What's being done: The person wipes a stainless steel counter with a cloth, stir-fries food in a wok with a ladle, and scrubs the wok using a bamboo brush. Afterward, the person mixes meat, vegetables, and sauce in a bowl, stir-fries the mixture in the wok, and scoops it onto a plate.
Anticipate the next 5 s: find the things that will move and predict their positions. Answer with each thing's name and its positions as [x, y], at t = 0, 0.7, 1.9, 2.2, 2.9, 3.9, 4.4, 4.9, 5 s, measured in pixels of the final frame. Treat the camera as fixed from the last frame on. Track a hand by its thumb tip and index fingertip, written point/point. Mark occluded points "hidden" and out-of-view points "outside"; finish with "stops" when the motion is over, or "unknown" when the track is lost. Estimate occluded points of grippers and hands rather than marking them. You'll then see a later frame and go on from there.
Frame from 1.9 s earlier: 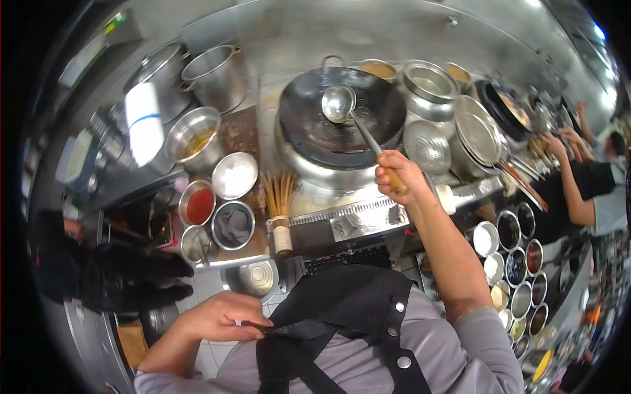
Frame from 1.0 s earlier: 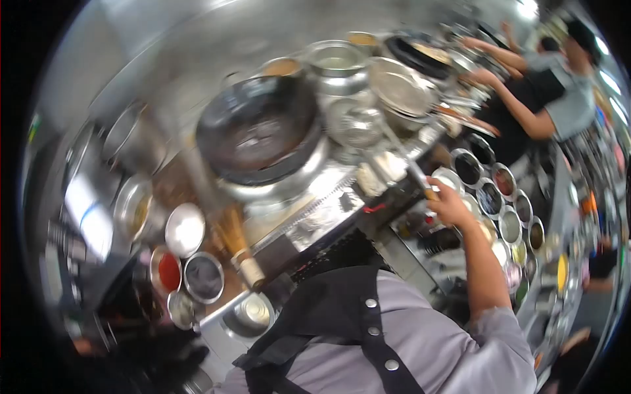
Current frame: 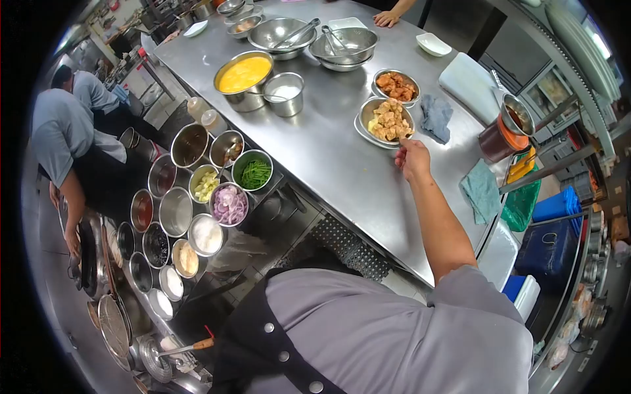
steel ingredient bowl: [386, 121] [243, 203] [177, 247] [177, 238] [183, 199] [185, 190] stops
metal spoon: [228, 158] [228, 158] [234, 150] [236, 155] [231, 141] [208, 159] [202, 160] [197, 162] [196, 163]
left hand: [252, 324]/[251, 327] [208, 300]/[207, 294] [176, 272]/[175, 273] [176, 263]/[173, 263] [178, 219]/[174, 223] [181, 209]/[176, 215] [180, 213]/[176, 219] stops
right hand: [402, 135]/[405, 140] [273, 193]/[273, 187] [230, 136]/[234, 137] [236, 142]/[237, 150] [236, 118]/[234, 128] [213, 135]/[212, 145] [210, 137]/[210, 147] [207, 143]/[207, 152] [208, 142]/[207, 151]

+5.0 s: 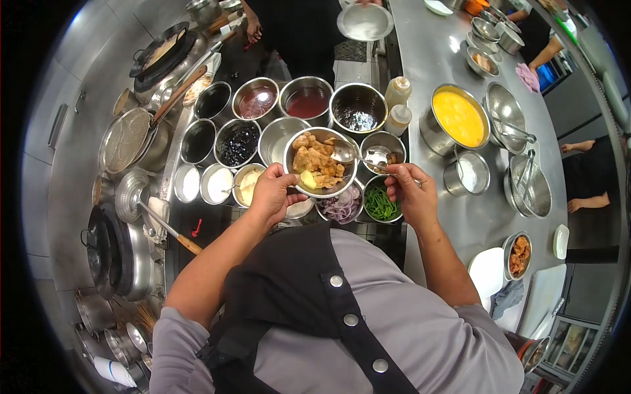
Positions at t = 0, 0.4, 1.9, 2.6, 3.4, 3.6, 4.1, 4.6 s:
steel ladle with wooden handle: [161, 221] [161, 221] [161, 221] [161, 221] [150, 224] [146, 216] [187, 172] [233, 149]
steel ingredient bowl: [321, 163] [321, 162] [234, 202] [259, 190] [126, 283] [121, 292] [131, 267] [139, 241]
metal spoon: [365, 160] [357, 168] [404, 160] stops
handful of pale green vegetable pieces: hidden hidden [335, 156] [272, 179] hidden hidden hidden hidden
left hand: [297, 173]/[290, 172] [297, 174]/[290, 172] [221, 224]/[216, 228] [241, 207]/[236, 207] [131, 301]/[130, 301] [126, 308]/[125, 307] [130, 283]/[129, 282] [136, 260]/[135, 260]
right hand: [399, 165]/[387, 167] [383, 186]/[381, 180] [339, 153]/[331, 146] [280, 168]/[274, 158] [174, 258]/[174, 236] [166, 247]/[163, 230] [195, 240]/[199, 217] [236, 195]/[241, 188]

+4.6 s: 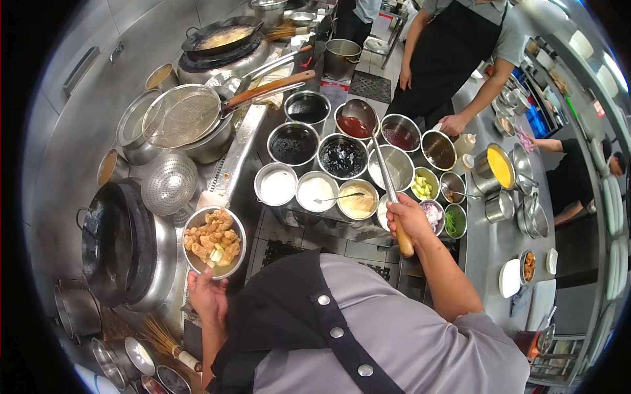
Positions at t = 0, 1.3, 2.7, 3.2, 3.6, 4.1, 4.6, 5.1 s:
steel ladle with wooden handle: [381, 163] [323, 138] [147, 242] stops
steel ingredient bowl: [214, 242] [171, 258] [59, 261] [67, 273] [225, 324] [451, 288] [536, 253] hidden
left hand: [205, 266]/[201, 266] [181, 281]/[178, 281] [80, 284]/[79, 284] [88, 296]/[82, 290] unknown
right hand: [388, 203]/[387, 198] [393, 200]/[359, 189] [245, 235]/[242, 229] [278, 269]/[279, 267] unknown

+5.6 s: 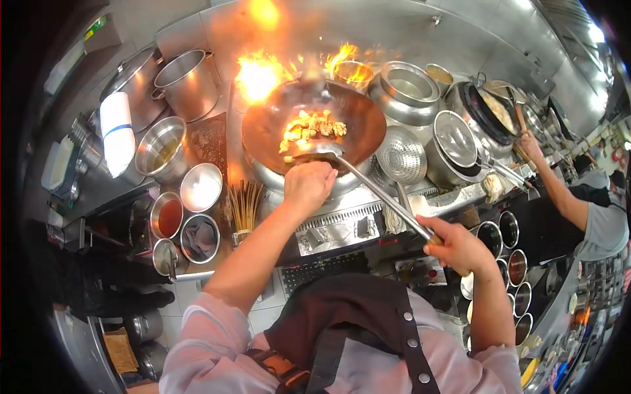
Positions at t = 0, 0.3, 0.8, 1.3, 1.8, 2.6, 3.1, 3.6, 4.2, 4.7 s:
steel ladle with wooden handle: [373, 187] [366, 150] [368, 144] [370, 137] [382, 90] [421, 77] [439, 129] [259, 185] [238, 206] [237, 207]
black wok: [314, 126] [311, 147] [310, 145] [314, 143] [315, 119] stops
left hand: [336, 171]/[327, 175] [346, 207]/[337, 211] [353, 207]/[347, 207] [355, 198]/[350, 199] [349, 155]/[344, 156] [349, 156]/[342, 160] [292, 207]/[283, 193] [189, 210]/[187, 209] [195, 195]/[193, 195] [198, 192]/[196, 194]
right hand: [426, 245]/[419, 214] [409, 213]/[405, 189] [425, 198]/[416, 172] [416, 203]/[412, 180] [396, 116]/[396, 105] [434, 65]/[436, 66] [436, 158]/[439, 141] [288, 234]/[280, 210] [239, 245]/[240, 226] [234, 243]/[236, 230]

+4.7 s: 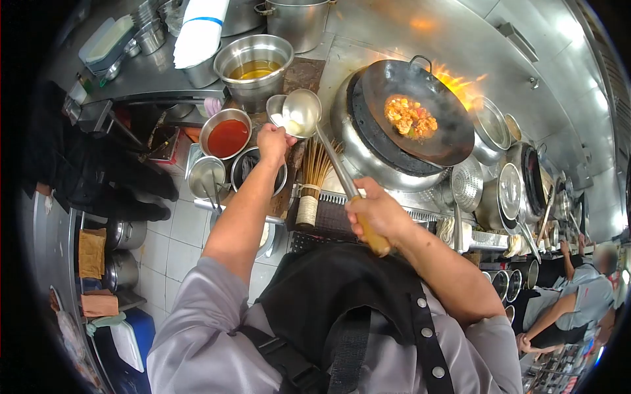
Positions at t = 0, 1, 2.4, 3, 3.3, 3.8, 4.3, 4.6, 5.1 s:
steel ladle with wooden handle: [335, 163] [464, 161] [473, 163] [472, 172] [476, 196] [476, 174] [481, 189] [481, 177] [480, 181]
black wok: [417, 113] [417, 113] [422, 120] [419, 128] [420, 117] [420, 116] [420, 120] [415, 141] [415, 141]
dark grey cloth: [246, 169] [282, 171] [415, 185] [411, 201] [415, 163] [415, 172] [417, 172] [404, 224] [403, 226]
left hand: [284, 126]/[282, 127] [288, 164]/[289, 144] [422, 173]/[419, 171] [421, 180]/[419, 176] [422, 149]/[420, 149] [421, 161]/[420, 161] [425, 159]/[421, 159] [414, 196]/[413, 194] [413, 201]/[411, 198]
right hand: [349, 203]/[349, 190] [476, 200]/[472, 187] [484, 225]/[487, 199] [481, 235]/[487, 208] [486, 259]/[490, 231] [491, 230]/[491, 204] [499, 246]/[497, 221] [494, 246]/[496, 220] [492, 244]/[493, 218]

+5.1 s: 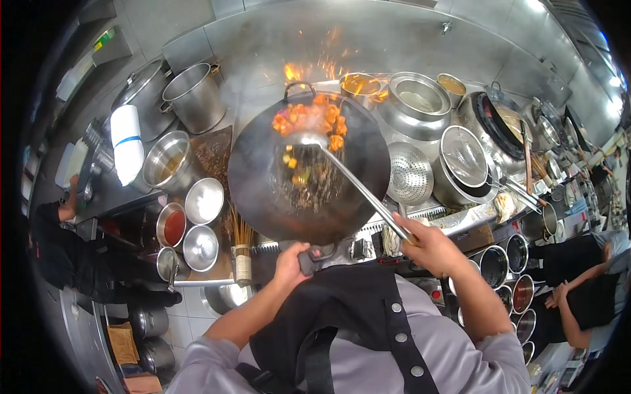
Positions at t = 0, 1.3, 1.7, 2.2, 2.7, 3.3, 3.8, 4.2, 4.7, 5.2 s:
steel ladle with wooden handle: [357, 184] [398, 156] [347, 211] [371, 221] [371, 221] [363, 270] outside hidden outside hidden
black wok: [310, 167] [305, 158] [314, 169] [322, 172] [334, 171] [338, 200] [440, 386] outside outside outside
dark grey cloth: [311, 259] [295, 222] [284, 244] [301, 255] [307, 255] [292, 269] [347, 375] outside outside outside
left hand: [305, 233]/[305, 230] [296, 207]/[292, 201] [289, 226]/[287, 220] [300, 236]/[299, 236] [306, 234]/[302, 237] [299, 251]/[304, 255] [370, 375]/[366, 378] outside outside outside
right hand: [407, 248]/[399, 217] [419, 223]/[418, 191] [377, 233]/[373, 241] [385, 275]/[386, 260] [382, 272]/[382, 269] [373, 321]/[376, 318] outside unknown

